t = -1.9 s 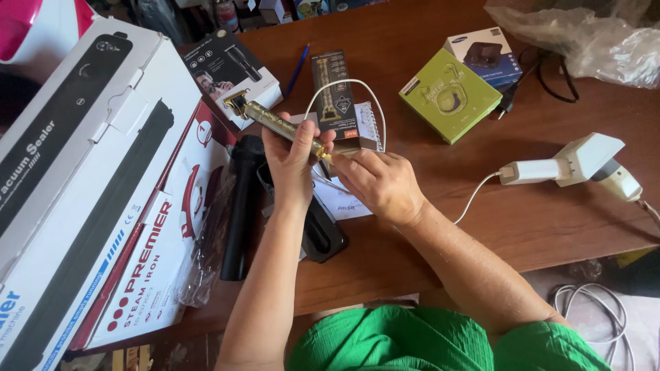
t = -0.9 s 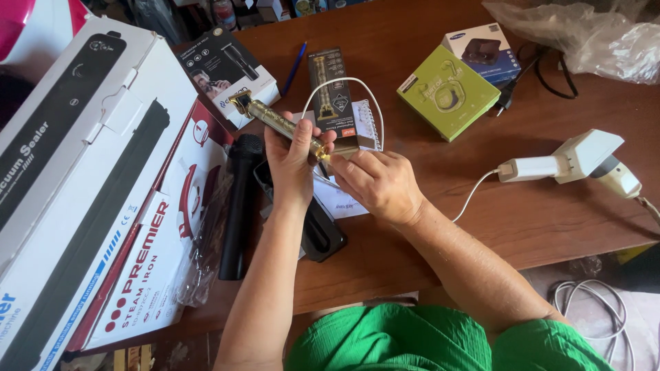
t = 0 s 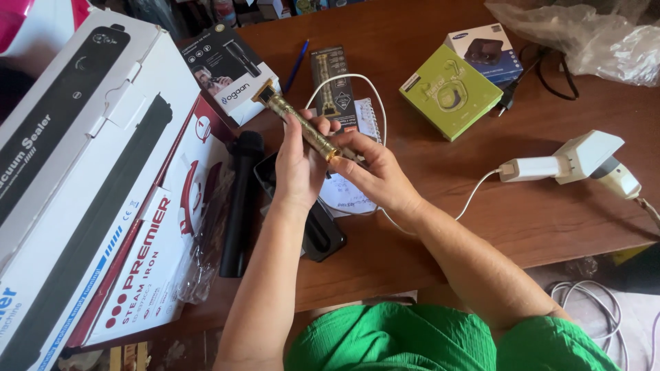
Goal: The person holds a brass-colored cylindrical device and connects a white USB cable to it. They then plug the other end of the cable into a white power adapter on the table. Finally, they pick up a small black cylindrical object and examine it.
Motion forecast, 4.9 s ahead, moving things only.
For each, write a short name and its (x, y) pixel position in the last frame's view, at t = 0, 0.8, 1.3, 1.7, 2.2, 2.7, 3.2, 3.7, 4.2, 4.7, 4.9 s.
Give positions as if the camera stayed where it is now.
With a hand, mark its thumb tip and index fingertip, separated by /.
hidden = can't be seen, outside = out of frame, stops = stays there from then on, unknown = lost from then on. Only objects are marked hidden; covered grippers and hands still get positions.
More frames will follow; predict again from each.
brass-colored hair trimmer: (298, 122) (296, 123) (302, 125) (300, 124) (292, 114) (309, 117) (320, 118) (309, 121) (287, 118) (298, 128) (298, 130)
left hand: (284, 116)/(310, 113) (298, 118)/(311, 114) (303, 124)/(315, 117) (303, 122)/(317, 115) (287, 116)/(306, 93) (306, 123)/(317, 95) (317, 127)/(324, 102) (309, 124)/(329, 103) (285, 112)/(301, 110) (282, 114)/(310, 121) (284, 112)/(308, 123)
right hand: (328, 160)/(323, 147) (339, 156)/(332, 162) (342, 158)/(337, 161) (342, 160)/(335, 161) (350, 146)/(334, 148) (323, 168)/(331, 155) (321, 169)/(339, 151) (322, 164)/(326, 164) (353, 151)/(330, 147) (335, 171)/(332, 150) (334, 171)/(338, 163)

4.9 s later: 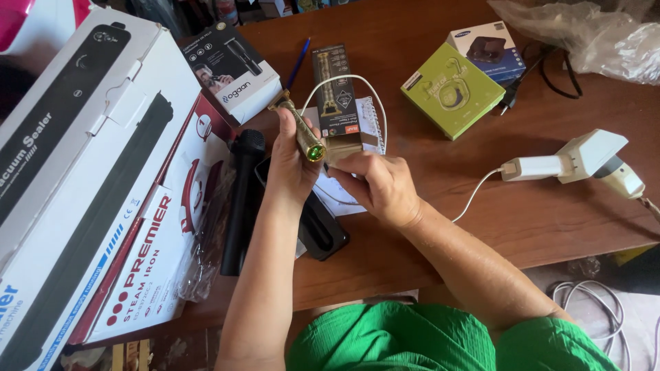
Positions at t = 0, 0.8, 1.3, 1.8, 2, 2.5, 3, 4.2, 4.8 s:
brass-colored hair trimmer: (299, 128) (289, 128) (288, 127) (282, 123) stops
left hand: (286, 110)/(310, 120) (283, 112)/(295, 125) (286, 114)/(296, 124) (286, 115)/(293, 119) (292, 108)/(294, 111) (303, 110)/(301, 111) (296, 108)/(298, 115) (294, 109)/(297, 117) (290, 112)/(292, 118)
right hand: (335, 169)/(339, 161) (339, 175)/(340, 181) (341, 173)/(340, 179) (338, 171)/(336, 174) (338, 171)/(335, 174) (338, 171)/(336, 175) (342, 170)/(340, 167) (344, 174)/(315, 154) (342, 169)/(312, 153)

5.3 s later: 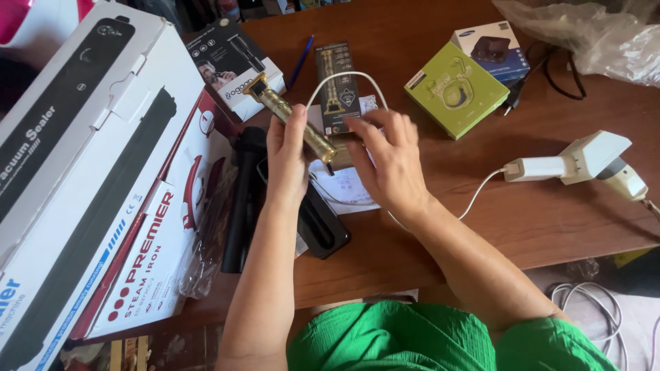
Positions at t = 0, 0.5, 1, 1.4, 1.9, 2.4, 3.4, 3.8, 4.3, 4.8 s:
brass-colored hair trimmer: (292, 120) (301, 120) (305, 123) (307, 126) (303, 122) (338, 113) (377, 108) (379, 109) (408, 104) (388, 105)
white USB cable: (382, 96) (380, 105) (380, 105) (380, 105) (380, 105) (380, 105) (380, 105) (380, 105) (380, 105) (418, 89)
black plastic packaging tray: (310, 211) (310, 211) (310, 211) (310, 211) (310, 211) (310, 211) (236, 204) (308, 229) (321, 245) (321, 245)
short black USB cable: hidden hidden hidden hidden hidden hidden (300, 186) (300, 186) (302, 183) (316, 157)
left hand: (301, 109)/(302, 117) (314, 108)/(314, 116) (326, 112)/(324, 118) (334, 119)/(324, 124) (317, 112)/(315, 115) (281, 170)/(268, 156) (248, 228)/(235, 199) (305, 263)/(300, 223) (290, 173)/(294, 161) (301, 163)/(297, 153)
right hand: (351, 141)/(349, 121) (342, 163)/(329, 130) (346, 162)/(333, 138) (352, 164)/(340, 141) (358, 154)/(336, 131) (354, 148)/(342, 135) (356, 148)/(358, 139) (357, 146)/(358, 139) (380, 135)/(382, 129) (367, 138)/(369, 133)

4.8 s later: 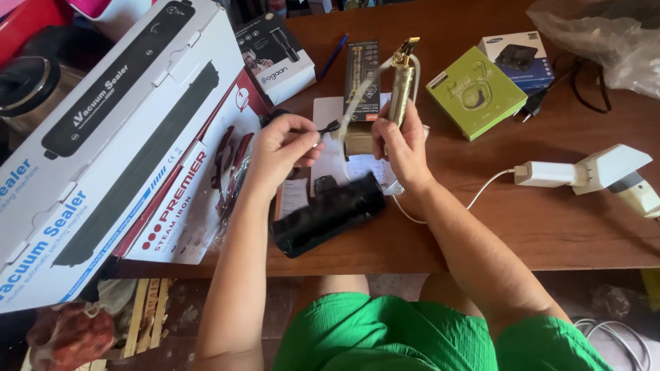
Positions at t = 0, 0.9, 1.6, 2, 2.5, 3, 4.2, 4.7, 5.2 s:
brass-colored hair trimmer: (400, 91) (408, 91) (411, 87) (411, 87) (435, 87) (490, 111) (472, 203) stops
white USB cable: (415, 62) (461, 52) (469, 47) (462, 42) (431, 85) (474, 99) (575, 238) stops
black plastic packaging tray: (328, 214) (369, 247) (350, 222) (300, 197) stops
short black USB cable: (330, 128) (357, 122) (361, 114) (363, 114) (368, 89) (422, 163) (459, 200) (462, 212) (450, 209)
left hand: (317, 135)/(315, 127) (372, 290)/(368, 209) (342, 211)/(345, 200) (342, 153)/(320, 124) (364, 110)/(358, 101) (413, 176)/(411, 167) (447, 207)/(445, 194) (448, 209)/(450, 193) (437, 203)/(436, 195)
right hand: (379, 119)/(381, 115) (368, 119)/(388, 119) (371, 113)/(384, 109) (373, 114)/(387, 111) (435, 99)/(413, 103) (471, 148)/(487, 146) (458, 216)/(475, 192) (463, 216)/(470, 201) (452, 220)/(455, 214)

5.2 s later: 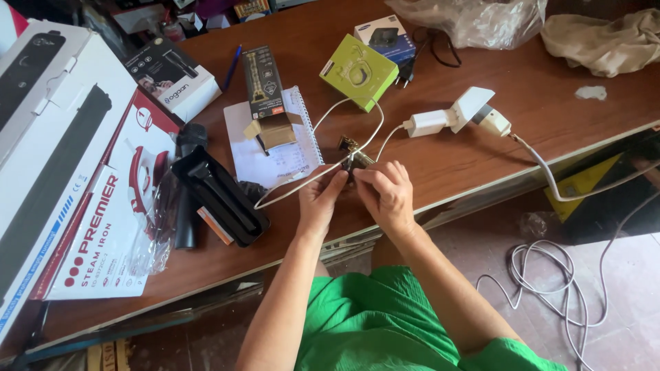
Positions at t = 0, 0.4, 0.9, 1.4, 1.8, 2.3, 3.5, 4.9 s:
left hand: (346, 172)/(344, 165) (344, 174)/(343, 170) (345, 174)/(345, 173) (351, 179)/(351, 179) (353, 180)/(349, 173) (351, 178)/(352, 179) (352, 177)/(355, 176) (360, 183)/(357, 176)

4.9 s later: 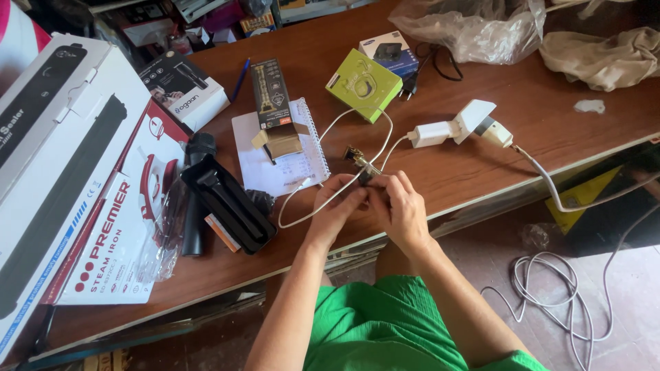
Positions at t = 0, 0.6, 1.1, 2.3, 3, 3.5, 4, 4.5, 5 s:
brass-colored hair trimmer: (369, 168) (369, 168) (369, 168) (369, 168) (369, 168) (369, 168) (369, 168) (399, 178) (412, 177)
white USB cable: (386, 143) (386, 143) (395, 147) (371, 129) (385, 145) stops
short black USB cable: (364, 180) (370, 180) (369, 184) (370, 191) (353, 181) (352, 205) (445, 244) (450, 217) (427, 196)
left hand: (365, 190)/(361, 183) (368, 191)/(362, 179) (373, 189)/(368, 180) (365, 198)/(369, 195) (341, 181)/(341, 176) (294, 183)/(298, 180) (407, 248)/(409, 240) (400, 200)/(413, 186) (398, 197)/(412, 180)
right hand: (371, 189)/(372, 181) (374, 187)/(376, 182) (376, 183)/(377, 182) (361, 155)/(362, 147) (352, 193)/(355, 190) (386, 217)/(387, 209) (478, 206)/(464, 192) (434, 213)/(436, 199) (427, 199)/(430, 193)

